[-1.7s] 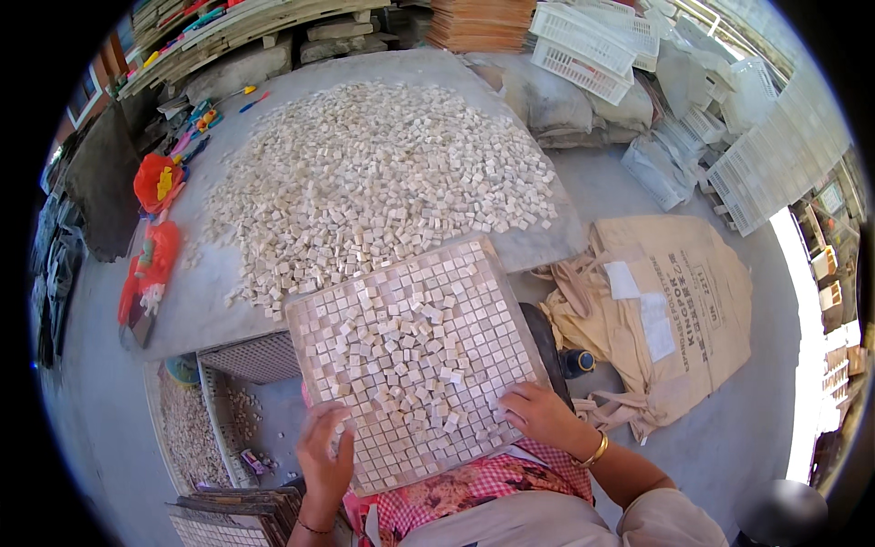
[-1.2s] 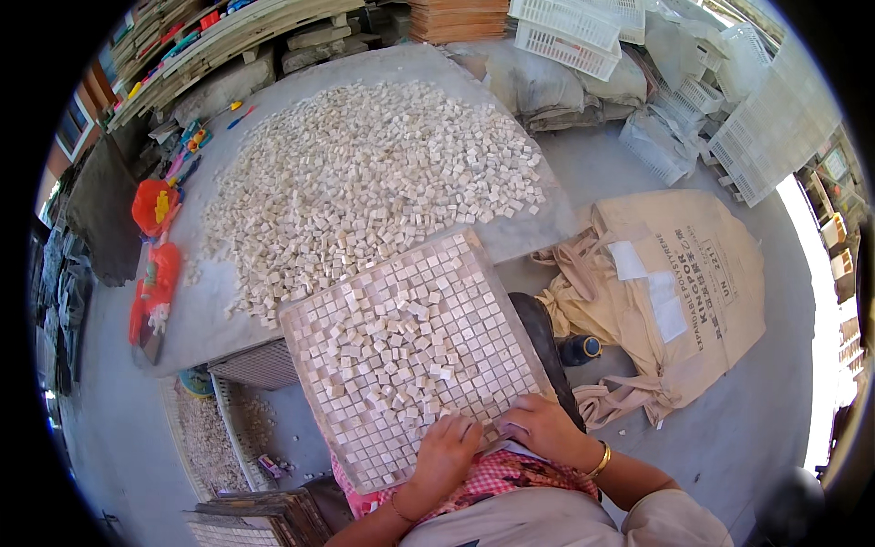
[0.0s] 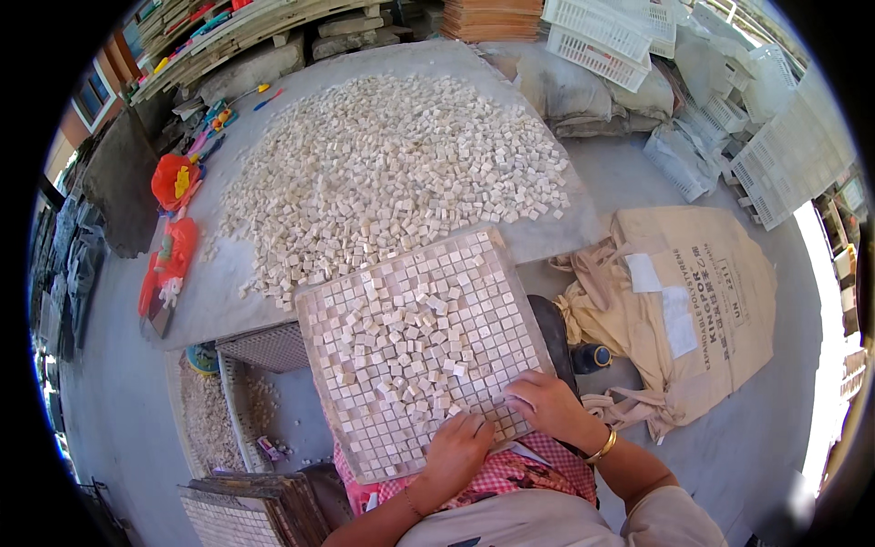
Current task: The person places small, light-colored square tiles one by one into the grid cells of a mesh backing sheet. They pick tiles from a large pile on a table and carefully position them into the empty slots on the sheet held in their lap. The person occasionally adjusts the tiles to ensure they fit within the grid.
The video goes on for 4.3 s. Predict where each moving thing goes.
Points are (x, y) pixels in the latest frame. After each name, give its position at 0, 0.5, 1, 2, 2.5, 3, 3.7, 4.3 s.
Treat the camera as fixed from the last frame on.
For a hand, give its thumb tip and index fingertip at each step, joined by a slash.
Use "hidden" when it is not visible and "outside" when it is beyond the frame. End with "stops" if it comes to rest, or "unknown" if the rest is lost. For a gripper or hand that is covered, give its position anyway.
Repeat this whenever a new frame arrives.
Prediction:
small beige square tile: hidden hidden hidden (344, 424) (245, 437) hidden hidden hidden
left hand: (488, 440)/(486, 433) (451, 429)/(446, 423) (479, 449)/(480, 436) (343, 420)/(349, 411) (238, 444)/(238, 432) (207, 415)/(197, 402) (293, 420)/(285, 405) (329, 426)/(326, 411)
right hand: (512, 401)/(512, 396) (501, 400)/(500, 395) (516, 392)/(517, 386) (510, 377)/(508, 370) (495, 364)/(497, 358) (498, 371)/(493, 361) (497, 377)/(495, 368) (489, 372)/(490, 361)

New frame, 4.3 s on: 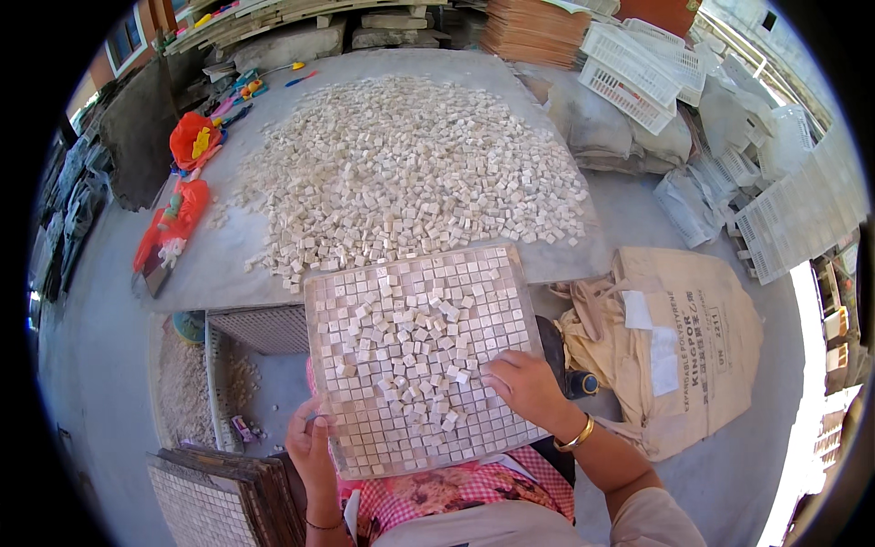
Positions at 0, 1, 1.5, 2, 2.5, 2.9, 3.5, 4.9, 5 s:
left hand: (320, 417)/(319, 402) (341, 419)/(343, 408) (346, 424)/(347, 414) (452, 444)/(444, 427) (414, 433)/(409, 426) (418, 464)/(414, 455) (418, 463)/(419, 455) (419, 471)/(433, 446) (421, 470)/(431, 444)
right hand: (488, 384)/(490, 374) (499, 408)/(497, 401) (479, 388)/(478, 368) (462, 425)/(466, 406) (467, 459)/(475, 442) (442, 472)/(445, 455) (448, 471)/(454, 460) (487, 440)/(486, 424) (483, 444)/(482, 427)

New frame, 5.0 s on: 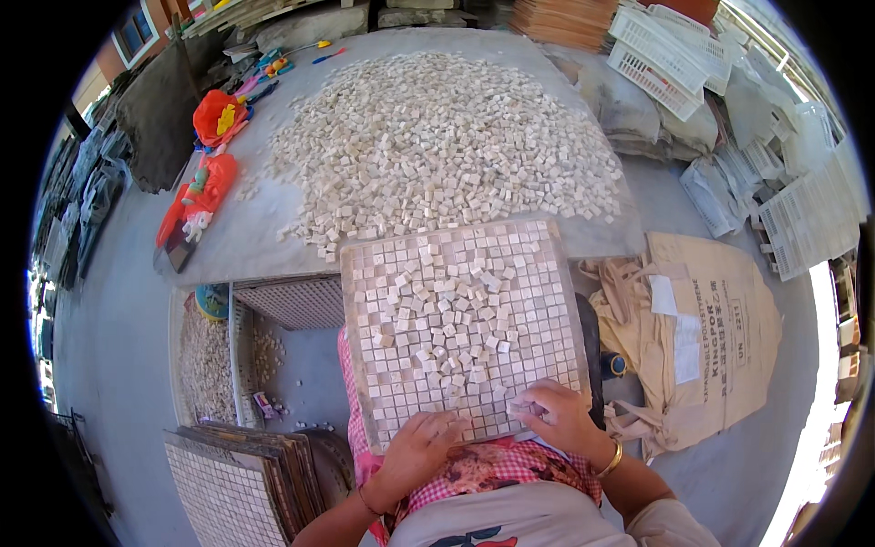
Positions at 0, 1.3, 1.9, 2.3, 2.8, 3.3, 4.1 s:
small white square tile: hidden (433, 432) (432, 431) (442, 417) (277, 389) (253, 370) (451, 436)
left hand: (454, 445)/(467, 417) (435, 440)/(435, 424) (434, 435)/(432, 421) (436, 417)/(452, 410) (258, 387)/(268, 384) (246, 372)/(249, 361) (454, 437)/(455, 425)
right hand: (520, 418)/(519, 401) (494, 421)/(491, 406) (484, 442)/(488, 430) (476, 443)/(473, 426) (497, 433)/(495, 408) (517, 385)/(518, 368) (501, 414)/(494, 401)

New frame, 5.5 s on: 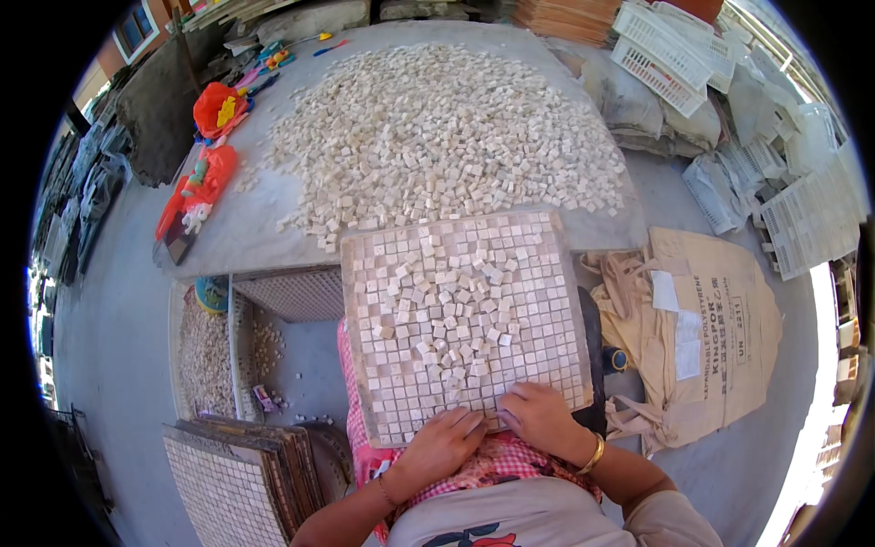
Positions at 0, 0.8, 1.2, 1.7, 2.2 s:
left hand: (473, 445)/(482, 428) (452, 413)/(459, 389) (401, 418)/(396, 408) (430, 446)/(428, 435) (426, 453)/(429, 439)
right hand: (502, 417)/(506, 408) (487, 382)/(488, 363) (475, 409)/(475, 392) (446, 442)/(444, 425) (444, 415)/(441, 394)

